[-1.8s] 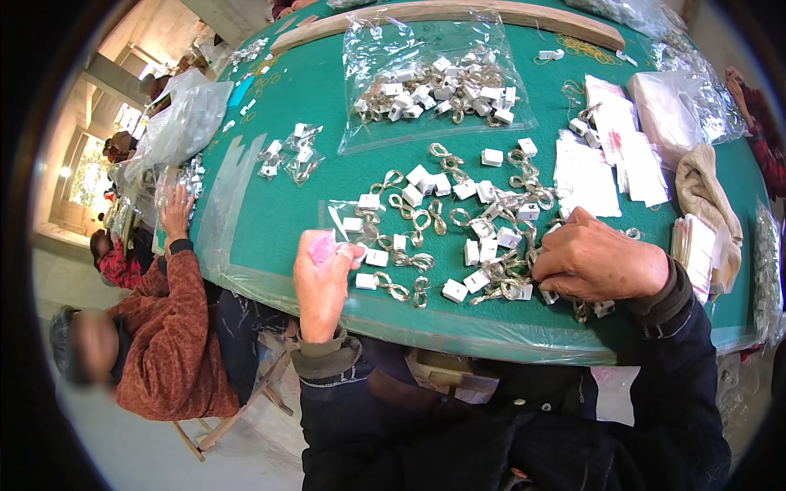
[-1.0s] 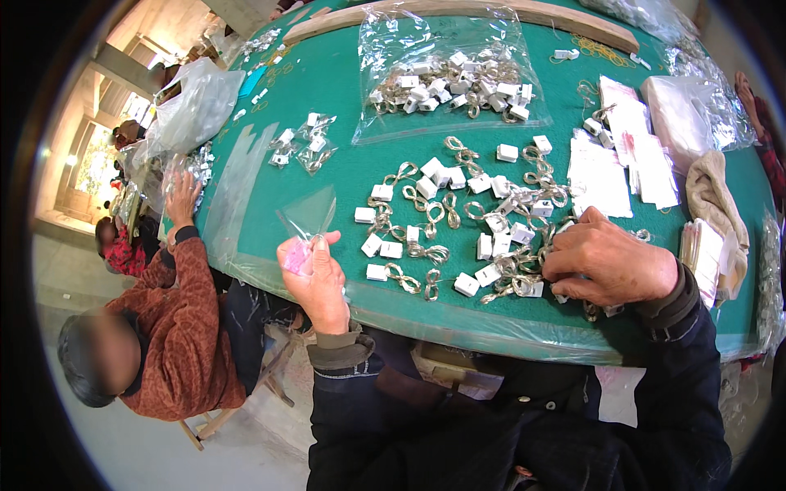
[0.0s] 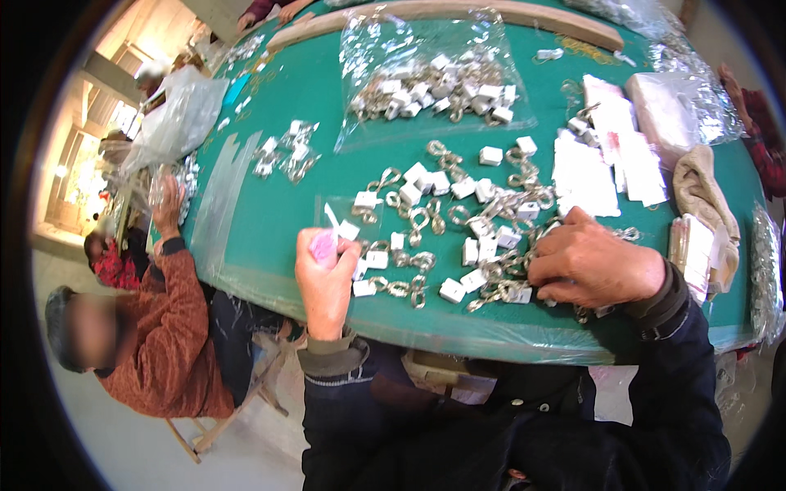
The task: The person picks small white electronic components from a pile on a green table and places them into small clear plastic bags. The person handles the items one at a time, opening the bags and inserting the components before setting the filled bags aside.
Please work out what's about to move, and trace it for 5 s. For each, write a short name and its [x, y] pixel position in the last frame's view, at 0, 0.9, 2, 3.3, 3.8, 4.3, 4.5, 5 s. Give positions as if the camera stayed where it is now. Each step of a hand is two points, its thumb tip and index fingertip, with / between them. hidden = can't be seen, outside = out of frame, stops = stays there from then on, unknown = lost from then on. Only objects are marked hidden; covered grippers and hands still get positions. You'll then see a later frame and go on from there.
bundle of small bags with pink tops: [323, 245] [292, 139] [328, 135] [327, 118] [299, 124] [288, 104] [299, 82] [310, 82]
small clear plastic bag: [345, 220] [311, 107] [332, 121] hidden hidden [312, 75] hidden hidden
large clear plastic bag: [431, 76] [431, 76] [422, 67] [434, 66] [423, 49] [403, 37] [415, 40] [421, 43]
left hand: [353, 246]/[334, 237] [324, 126]/[314, 125] [347, 141]/[331, 135] [350, 120]/[335, 118] [326, 111]/[314, 111] [317, 85]/[315, 92] [328, 70]/[315, 72] [340, 76]/[333, 80]
right hand: [547, 295]/[544, 284] [556, 287]/[531, 261] [458, 159]/[436, 159] [499, 53]/[503, 55] [515, 29]/[497, 24] [514, 20]/[510, 20] [490, 58]/[514, 30] [506, 64]/[506, 58]

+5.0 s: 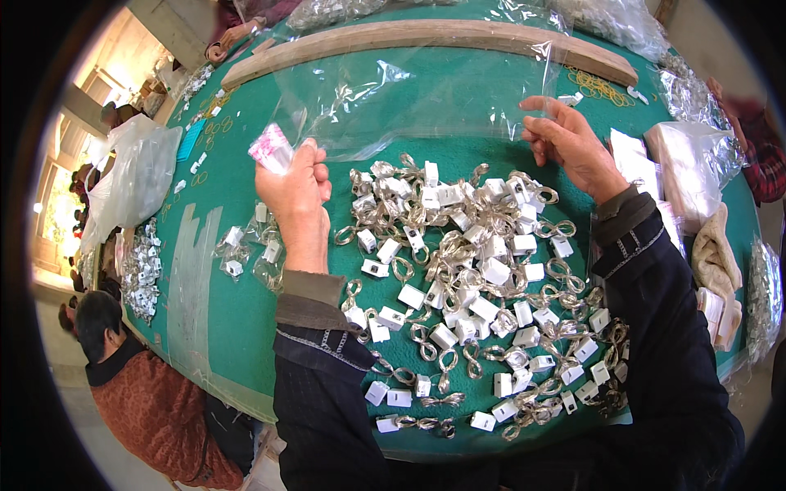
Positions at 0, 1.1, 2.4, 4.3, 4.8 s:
bundle of small bags with pink tops: [273, 150] [293, 138] [354, 151] [325, 172] [349, 175]
small clear plastic bag: hidden [322, 113] [388, 126] [360, 147] [382, 157]
large clear plastic bag: [411, 83] [367, 91] [443, 85] [439, 68] [439, 68]
left hand: [311, 140]/[302, 145] [332, 142]/[317, 140] [389, 149]/[372, 142] [362, 171]/[343, 159] [375, 180]/[361, 159]
right hand: [525, 120]/[520, 105] [524, 105]/[519, 102] [523, 134]/[526, 126] [495, 235]/[472, 213] [507, 238]/[505, 230]

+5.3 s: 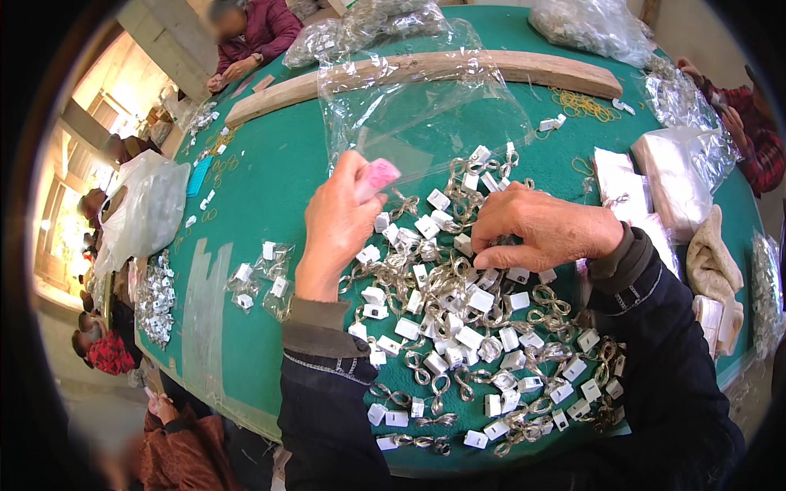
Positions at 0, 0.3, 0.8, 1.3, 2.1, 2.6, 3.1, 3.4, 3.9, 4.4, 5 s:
bundle of small bags with pink tops: [376, 178] [368, 179] [330, 169] [360, 172] [332, 195] [395, 217] [363, 196] [365, 209] [355, 192] [306, 182] [331, 183]
small clear plastic bag: [371, 168] [369, 150] [365, 145] [407, 151] [401, 179] [398, 192] [373, 177] [378, 178] [389, 181] [377, 177] [361, 172]
white component with coiled wire: hidden hidden hidden hidden hidden hidden hidden hidden [379, 245] [363, 196] [393, 190]
left hand: [368, 200]/[364, 179] [384, 192]/[374, 178] [377, 182]/[373, 182] [409, 188]/[402, 191] [354, 215]/[342, 199] [397, 242]/[393, 219] [369, 217]/[357, 197] [387, 233]/[377, 206] [387, 215]/[382, 205] [345, 191]/[331, 194] [369, 197]/[358, 198]
right hand: [482, 266]/[483, 254] [480, 260]/[482, 250] [468, 206]/[463, 190] [460, 218]/[456, 205] [474, 236]/[461, 225] [476, 231]/[460, 222] [464, 238]/[449, 227] [475, 219]/[470, 211] [475, 214]/[472, 206] [475, 215]/[473, 206] [458, 222]/[447, 187]

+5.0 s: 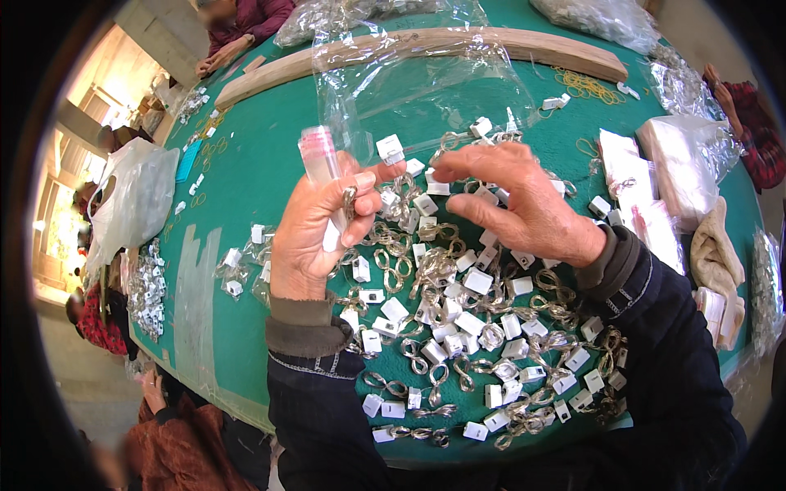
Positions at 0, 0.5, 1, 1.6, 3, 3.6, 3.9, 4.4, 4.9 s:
bundle of small bags with pink tops: [321, 160] [325, 154] [343, 176] [413, 199] [290, 157] [293, 154] [269, 149] [248, 235] [259, 241]
small clear plastic bag: [354, 147] hidden hidden hidden [371, 126] [372, 129] [348, 119] [298, 194] [304, 203]
left hand: [362, 174]/[350, 175] [382, 173]/[361, 176] [354, 195]/[349, 171] [433, 215]/[424, 199] [349, 158]/[345, 161] [347, 155]/[342, 157] [324, 149]/[324, 148] [277, 234]/[285, 232] [284, 238]/[293, 245]
right hand: [458, 201]/[446, 164] [461, 183]/[461, 184] [516, 151]/[511, 157] [525, 224]/[504, 221] [526, 207]/[516, 205] [498, 187]/[493, 188] [502, 264]/[478, 256] [481, 216]/[486, 207] [466, 262]/[439, 253]

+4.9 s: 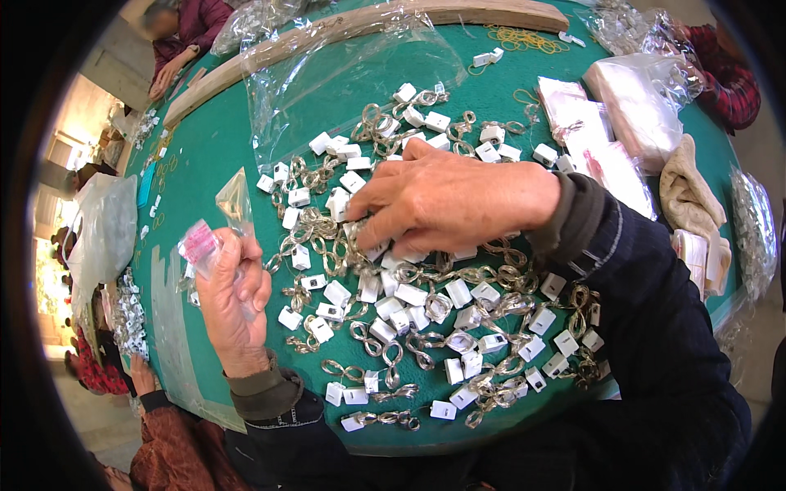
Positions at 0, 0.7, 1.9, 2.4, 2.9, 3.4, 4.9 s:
bundle of small bags with pink tops: [200, 247] [219, 248] [339, 484] [447, 480] [456, 476] [453, 481] outside
small clear plastic bag: [236, 203] [260, 218] [401, 465] [489, 467] [495, 462] [492, 466] outside
white component with coiled wire: hidden hidden outside [599, 376] [603, 360] [604, 370] outside
left hand: [221, 240]/[232, 246] [248, 242]/[252, 240] [376, 480]/[370, 468] [472, 476]/[465, 470] [478, 472]/[473, 467] [478, 478]/[474, 473] outside
right hand: [400, 232]/[369, 228] [431, 220]/[391, 223] unknown

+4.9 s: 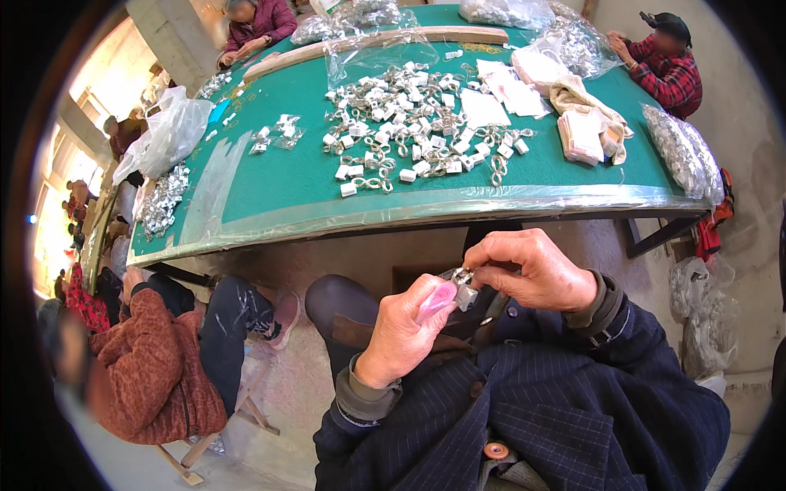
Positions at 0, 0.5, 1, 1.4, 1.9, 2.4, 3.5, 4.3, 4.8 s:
bundle of small bags with pink tops: [436, 301] [426, 293] [437, 292] [445, 292] [449, 291] [437, 282] [416, 292] [409, 290] [440, 308]
small clear plastic bag: [458, 292] [457, 290] [458, 279] [475, 288] [475, 294] [475, 308] [466, 300] [449, 286] [461, 313]
white component with coiled wire: [464, 288] [464, 281] [467, 254] [472, 264] [479, 285] [477, 310] [471, 306] [458, 300] [460, 314]
left hand: [454, 305]/[452, 293] [455, 301]/[449, 297] [452, 295]/[454, 286] [454, 295]/[456, 283] [450, 297]/[456, 280] [460, 291]/[457, 279] [455, 293]/[452, 287] [442, 291]/[440, 289] [430, 296]/[429, 276]
right hand: [480, 280]/[471, 266] [481, 268]/[475, 261] [485, 252]/[483, 238] [489, 264]/[478, 250] [495, 278]/[482, 274] [477, 289]/[472, 280] [463, 281]/[469, 260] [465, 278]/[461, 261] [449, 287]/[440, 276]

